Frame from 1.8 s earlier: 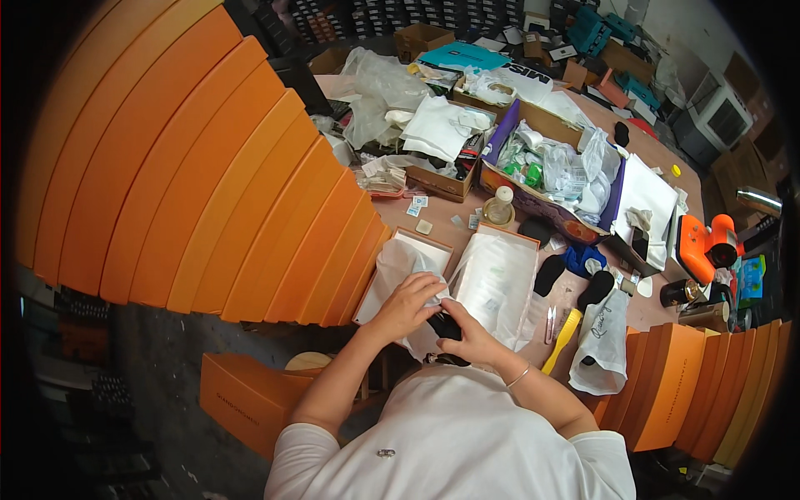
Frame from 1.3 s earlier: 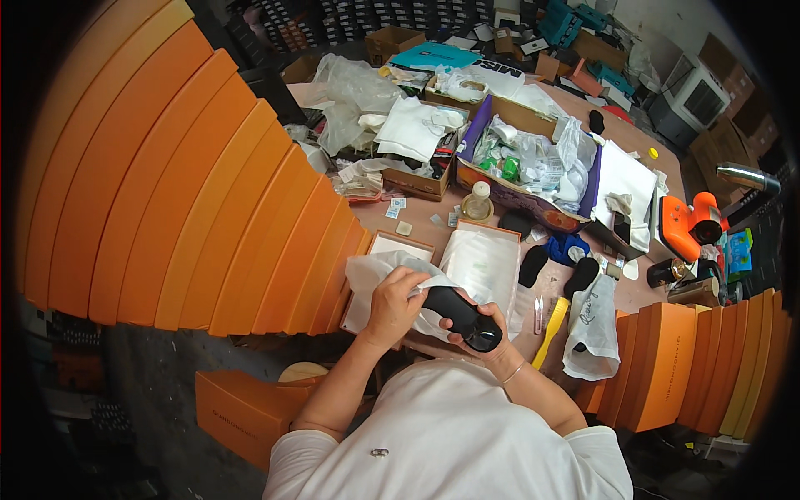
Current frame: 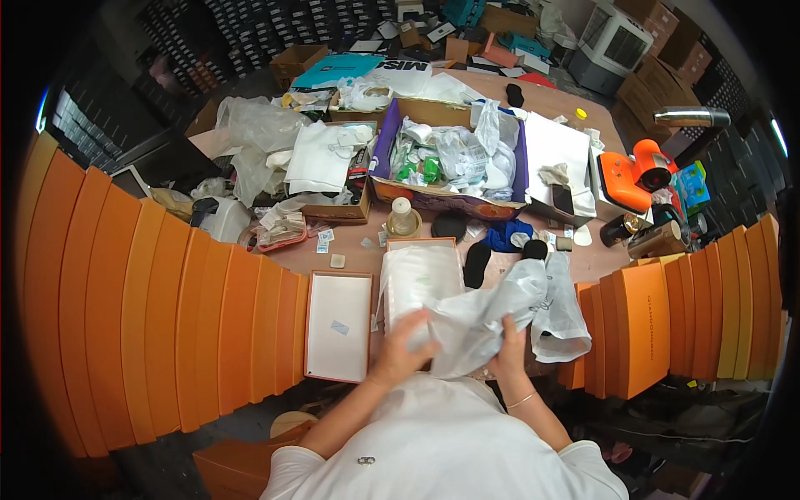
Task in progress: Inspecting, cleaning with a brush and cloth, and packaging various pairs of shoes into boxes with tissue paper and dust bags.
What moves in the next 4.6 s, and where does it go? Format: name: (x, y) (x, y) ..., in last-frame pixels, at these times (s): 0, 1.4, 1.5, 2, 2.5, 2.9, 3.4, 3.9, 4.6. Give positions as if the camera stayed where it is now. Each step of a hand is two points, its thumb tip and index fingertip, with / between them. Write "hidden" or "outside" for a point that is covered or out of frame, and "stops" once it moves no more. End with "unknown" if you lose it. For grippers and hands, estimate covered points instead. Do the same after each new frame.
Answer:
white dust bag: (481, 320) (438, 338) (436, 340) (408, 299) (431, 319) hidden hidden hidden hidden
white dust bag with a shoe inside: (559, 310) (559, 310) (559, 310) (559, 310) (527, 288) (405, 337) (408, 295) (396, 331) hidden
white wrapping sheet: (420, 280) (426, 296) (432, 291) (462, 295) (462, 295) (462, 295) (462, 295) (409, 303) hidden
orange shoe box base: (421, 295) (421, 295) (421, 295) (421, 295) (421, 295) (421, 295) (421, 295) (421, 295) (384, 323)
orange shoe box lid: (339, 325) (339, 325) (339, 325) (339, 325) (339, 325) (339, 325) (339, 325) (336, 328) (423, 317)
left hand: (431, 339)/(415, 306) (406, 331)/(402, 310) (426, 327)/(424, 304) (419, 338)/(412, 313) (489, 306)/(510, 325) (378, 309)/(372, 282) (424, 310)/(415, 300) (368, 350)/(362, 340) (390, 338)/(373, 324)
right hand: (502, 312)/(504, 296) (468, 323)/(480, 313) (457, 325)/(467, 319) (567, 343)/(580, 311) (523, 342)/(503, 326) (450, 374)/(442, 330) (427, 334)/(421, 322) (411, 325)/(416, 292) (450, 306)/(450, 301)

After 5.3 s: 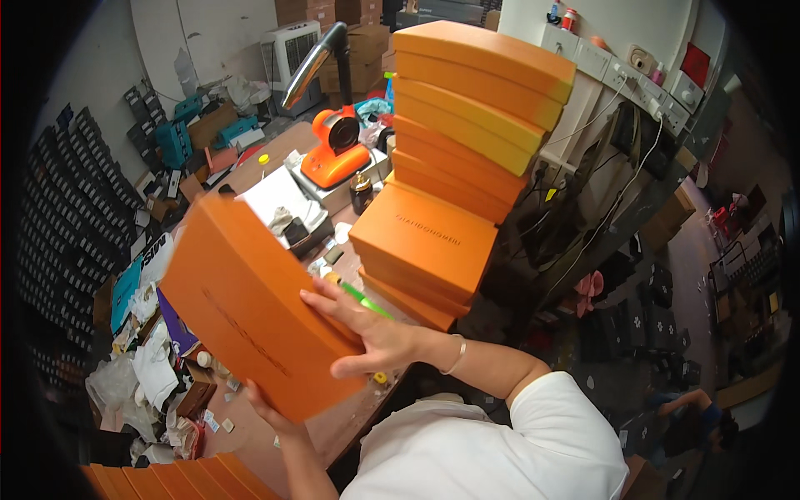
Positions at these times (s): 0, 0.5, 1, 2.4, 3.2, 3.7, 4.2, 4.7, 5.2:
orange shoe box base: (290, 290) (520, 60) (625, 69) hidden hidden hidden hidden hidden hidden
orange shoe box lid: (250, 315) (517, 14) (623, 31) hidden hidden hidden hidden hidden hidden
orange shoe box base: hidden hidden hidden hidden (307, 424) (268, 406) stops
orange shoe box lid: hidden hidden hidden hidden (303, 415) (249, 465) stops
white dust bag: hidden hidden hidden hidden hidden (277, 402) (276, 404) (254, 449) (278, 440)
grey pointed heeled shoe: hidden hidden hidden hidden hidden hidden hidden (251, 401) (292, 380)
left hand: (249, 385)/(257, 356) (567, 56)/(522, 47) (329, 333)/(317, 306) outside (300, 426)/(305, 420) (250, 463)/(236, 461) (316, 416)/(335, 408) (297, 430)/(279, 407) (288, 459)/(288, 452)
right hand: (335, 376)/(307, 295) (597, 21)/(577, 20) outside unknown

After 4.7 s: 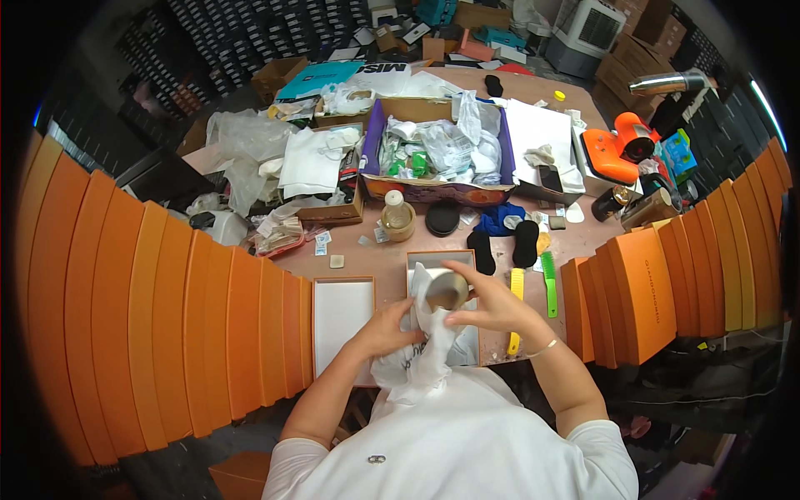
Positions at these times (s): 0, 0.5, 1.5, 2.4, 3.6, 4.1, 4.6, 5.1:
white dust bag: (416, 344) (402, 333) (331, 316) stops
white dust bag: hidden (449, 341) (449, 341) (422, 316) (431, 266) (437, 303) stops
grey pointed heeled shoe: (446, 292) (475, 296) (413, 331) (350, 314) stops
grey pointed heeled shoe: hidden hidden hidden hidden (520, 290) (447, 313) (425, 285) (461, 297)
left hand: (424, 335)/(421, 300) (372, 343)/(375, 335) (383, 316)/(431, 323) (375, 295)/(389, 287) (400, 284)/(401, 263) (436, 313)/(458, 318) (414, 303)/(428, 284) (343, 320)/(338, 315)
right hand: (449, 318)/(448, 266) (476, 312)/(473, 294) (403, 321)/(414, 274) (446, 334)/(440, 322) (551, 309)/(552, 295) (468, 324)/(493, 273) (429, 339)/(452, 264) (457, 330)/(449, 324)

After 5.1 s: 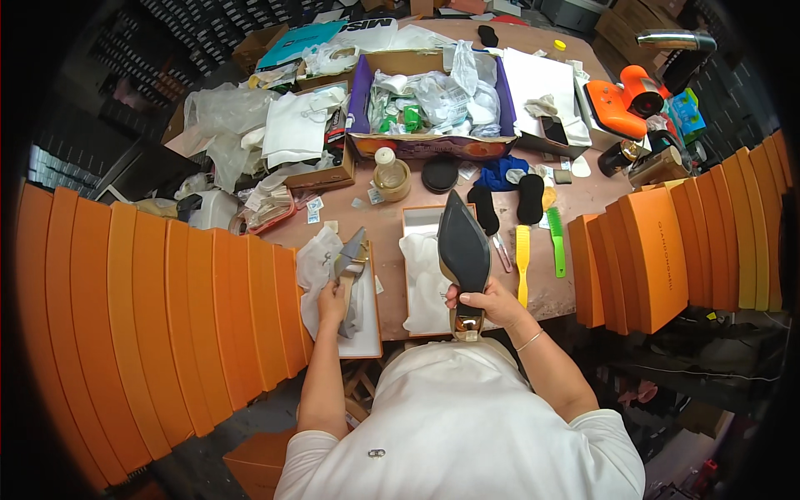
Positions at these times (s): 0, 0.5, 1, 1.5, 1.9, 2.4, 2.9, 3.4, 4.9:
grey pointed heeled shoe: (349, 275) (399, 285) (444, 311) (435, 319) (432, 317) (440, 300) (419, 307) (399, 294) (353, 266)
grey pointed heeled shoe: (464, 260) (455, 271) (439, 238) (439, 238) (439, 238) (439, 238) (439, 238) (439, 238) (439, 257)
blue cloth: (501, 172) (501, 172) (501, 172) (499, 175) (490, 180) (452, 269) (424, 275) (402, 303) (472, 308)
left hand: (343, 288)/(338, 283) (406, 314)/(419, 326) (427, 290)/(443, 282) (428, 285)/(435, 272) (422, 283)/(426, 274) (429, 236)/(456, 232) (410, 251)/(432, 249) (379, 260)/(398, 266) (357, 255)/(373, 260)
right hand: (461, 296)/(452, 290) (454, 314)/(445, 308) (455, 275)/(445, 270) (510, 189)/(519, 172) (496, 187)/(498, 172) (467, 276)/(470, 261) (421, 246)/(426, 237) (395, 291)/(399, 280) (459, 304)/(453, 293)

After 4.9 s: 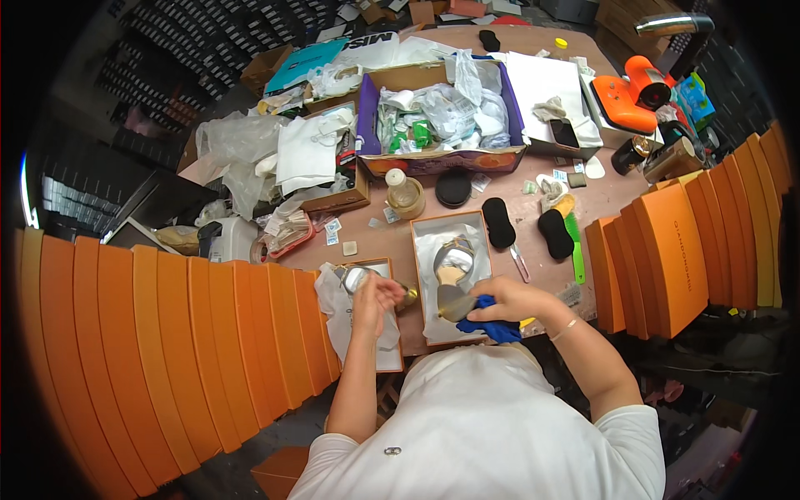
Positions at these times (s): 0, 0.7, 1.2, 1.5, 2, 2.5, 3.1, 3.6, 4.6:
grey pointed heeled shoe: (454, 275) (388, 276) (426, 318) (429, 316) (430, 326) (430, 313) (450, 299) (441, 280) (420, 319)
blue cloth: (490, 322) (490, 296) (434, 334) (431, 330) (431, 297) (419, 347) (523, 176) (530, 184) (530, 184)
black polishing sponge: (498, 222) (498, 222) (498, 222) (498, 222) (498, 222) (498, 222) (498, 222) (458, 179) (419, 360)
left hand: (375, 276)/(391, 279) (351, 230)/(376, 217) (403, 274)/(429, 273) (404, 276)/(428, 273) (401, 277)/(421, 275) (402, 275)/(423, 272) (414, 263)/(441, 262) (412, 271)/(440, 265) (388, 287)/(419, 277)
right hand: (476, 320)/(471, 309) (480, 278)/(474, 257) (419, 315)/(427, 307) (421, 324)/(429, 319) (412, 289)/(420, 282) (428, 364)/(420, 354) (505, 193)/(521, 167) (468, 193)/(457, 176) (440, 376)/(433, 373)

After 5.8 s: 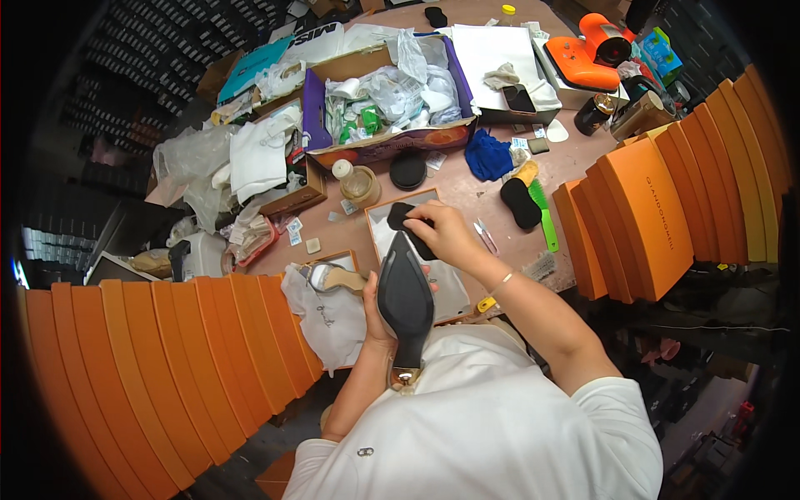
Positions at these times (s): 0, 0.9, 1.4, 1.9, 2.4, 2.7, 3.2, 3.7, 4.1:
grey pointed heeled shoe: (336, 279) (336, 279) (337, 287) (336, 271) (356, 268) (385, 286) (385, 299) (395, 306) (400, 304)
grey pointed heeled shoe: (406, 304) (398, 223) (394, 214) (387, 230) stops
black polishing sponge: (410, 225) (443, 263) (442, 262) (402, 158) (367, 229) (383, 265) (392, 343) (379, 259) (393, 242)
left hand: (368, 268)/(410, 255) (323, 293)/(327, 297) (340, 293)/(348, 291) (339, 271)/(364, 276) (382, 281)/(399, 298) (409, 296)/(420, 321) (417, 295)/(437, 275) (413, 290)/(456, 285) (427, 286)/(459, 281)
right hand: (411, 224)/(412, 216) (423, 276)/(417, 256) (422, 271)/(420, 256) (420, 173)/(411, 161) (392, 242)/(383, 227) (388, 285)/(389, 279) (417, 356)/(404, 357) (394, 277)/(388, 268) (399, 262)/(395, 256)

